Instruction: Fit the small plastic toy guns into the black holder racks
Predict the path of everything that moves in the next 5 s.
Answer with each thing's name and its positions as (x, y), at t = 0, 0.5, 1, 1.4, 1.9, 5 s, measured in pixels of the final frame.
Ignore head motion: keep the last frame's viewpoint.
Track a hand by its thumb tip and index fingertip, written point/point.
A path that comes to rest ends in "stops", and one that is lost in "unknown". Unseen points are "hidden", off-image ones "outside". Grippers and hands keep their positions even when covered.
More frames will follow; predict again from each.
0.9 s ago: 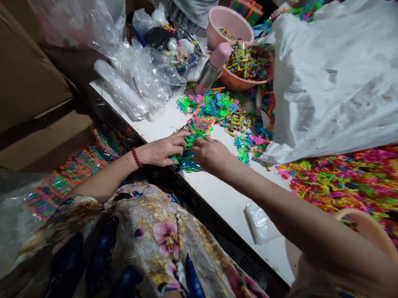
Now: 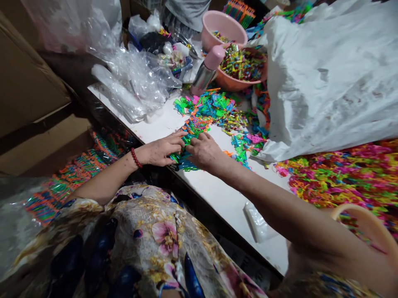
black rack filled with toy guns: (193, 135) (193, 135) (194, 134) (195, 133) (202, 128) (197, 133)
crumpled clear plastic bag: (134, 71) (134, 71) (134, 71) (134, 71) (134, 71) (138, 81)
left hand: (177, 160)/(178, 159) (177, 160)/(178, 158) (176, 160)/(178, 157) (179, 158)/(184, 155) (190, 148)/(199, 135) (135, 83)/(139, 84)
right hand: (187, 154)/(186, 151) (190, 153)/(186, 151) (190, 153)/(187, 150) (189, 149)/(186, 145) (196, 141)/(195, 142) (193, 180)/(190, 178)

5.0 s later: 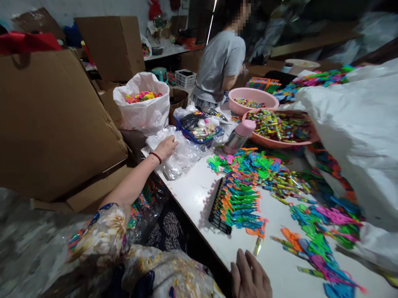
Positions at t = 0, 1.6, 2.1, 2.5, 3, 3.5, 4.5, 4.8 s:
crumpled clear plastic bag: (176, 149) hidden hidden hidden (218, 119) stops
right hand: (235, 270)/(231, 264) (235, 271)/(229, 263) (233, 270)/(229, 253) (234, 271)/(228, 258) (233, 270)/(228, 259) (232, 271)/(226, 263) (233, 271)/(227, 259) (234, 272)/(228, 263)

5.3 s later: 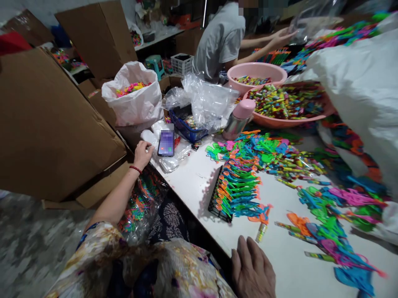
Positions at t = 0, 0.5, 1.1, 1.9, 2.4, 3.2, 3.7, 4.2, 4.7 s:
black rack filled with toy guns: (235, 189) (235, 189) (235, 189) (235, 189) (235, 189) (235, 189) (235, 189) (241, 191) (252, 191)
orange and blue toy gun: (261, 218) (261, 218) (261, 218) (261, 218) (261, 218) (269, 228) (266, 222) (284, 222) (284, 222)
left hand: (153, 147)/(151, 147) (160, 140)/(157, 128) (163, 157)/(160, 148) (230, 223)/(241, 190) (256, 229)/(274, 222) (256, 220)/(270, 220) (218, 198)/(219, 192) (225, 220)/(228, 219) (238, 224)/(246, 219)
right hand: (235, 256)/(231, 248) (235, 256)/(230, 246) (233, 250)/(237, 235) (235, 252)/(235, 238) (258, 226)/(265, 224) (266, 233)/(259, 228) (266, 232)/(267, 227) (235, 228)/(232, 223) (247, 230)/(246, 221)

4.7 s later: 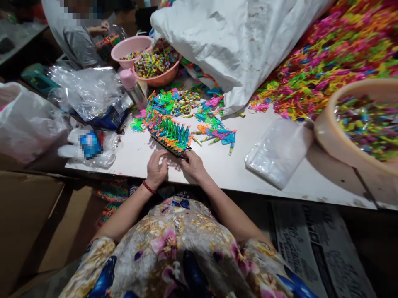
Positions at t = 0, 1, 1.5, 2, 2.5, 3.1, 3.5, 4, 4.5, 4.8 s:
green and blue toy gun: hidden (184, 145) (184, 145) (182, 149) (216, 151) stops
left hand: (166, 158)/(168, 152) (180, 157)/(182, 144) (175, 149)/(182, 146) (175, 150)/(182, 148) (170, 158)/(173, 151) (169, 142)/(182, 129) (171, 144)/(184, 131) (177, 142)/(179, 133) (176, 140)/(177, 134) (170, 140)/(175, 136)
right hand: (181, 159)/(178, 154) (176, 156)/(175, 154) (175, 155)/(173, 154) (175, 157)/(173, 158) (204, 153)/(208, 165) (175, 149)/(172, 145) (172, 146)/(173, 144) (173, 145)/(174, 146) (173, 142)/(173, 146) (174, 146)/(174, 147)

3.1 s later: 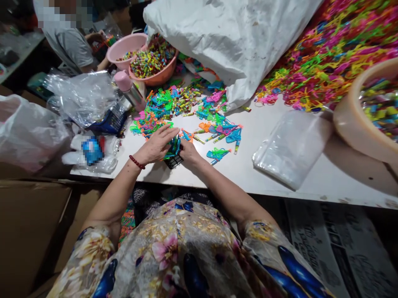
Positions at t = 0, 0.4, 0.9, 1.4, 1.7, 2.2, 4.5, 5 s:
left hand: (168, 145)/(181, 131) (171, 147)/(183, 133) (177, 145)/(178, 135) (175, 142)/(176, 136) (170, 142)/(174, 138) (167, 147)/(176, 139) unknown
right hand: (176, 151)/(172, 147) (172, 148)/(173, 146) (173, 147)/(174, 147) (173, 144)/(173, 148) (175, 148)/(174, 149) (172, 151)/(171, 151) (157, 118)/(155, 127) (175, 127)/(169, 130)

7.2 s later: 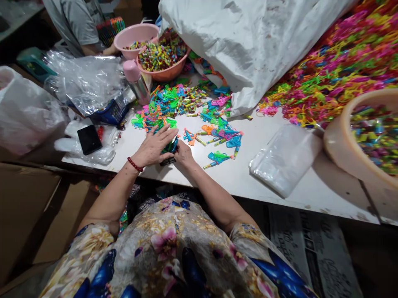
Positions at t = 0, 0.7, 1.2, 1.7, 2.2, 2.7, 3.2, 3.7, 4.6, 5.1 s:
black rack filled with toy guns: (164, 141) (164, 140) (162, 139) (162, 138) (165, 137) (164, 137) (165, 138) (164, 137) (165, 135) (159, 133)
orange and blue toy gun: (190, 137) (190, 137) (190, 137) (190, 138) (189, 131) (188, 138) (183, 143) (178, 144) (197, 131) (198, 133)
left hand: (172, 154)/(179, 132) (167, 150)/(180, 132) (166, 148)/(181, 141) (172, 145)/(178, 138) (175, 145)/(181, 138) (174, 143)/(181, 136) (174, 141)/(182, 134) (175, 143)/(183, 131) (162, 141)/(159, 122) (157, 149)/(152, 138)
right hand: (172, 151)/(173, 149) (174, 151)/(172, 149) (174, 149)/(171, 145) (199, 141)/(198, 141) (181, 140)/(183, 142) (177, 141)/(180, 138) (174, 144)/(174, 143) (175, 147)/(173, 144) (184, 132)/(184, 136) (171, 147)/(169, 142)

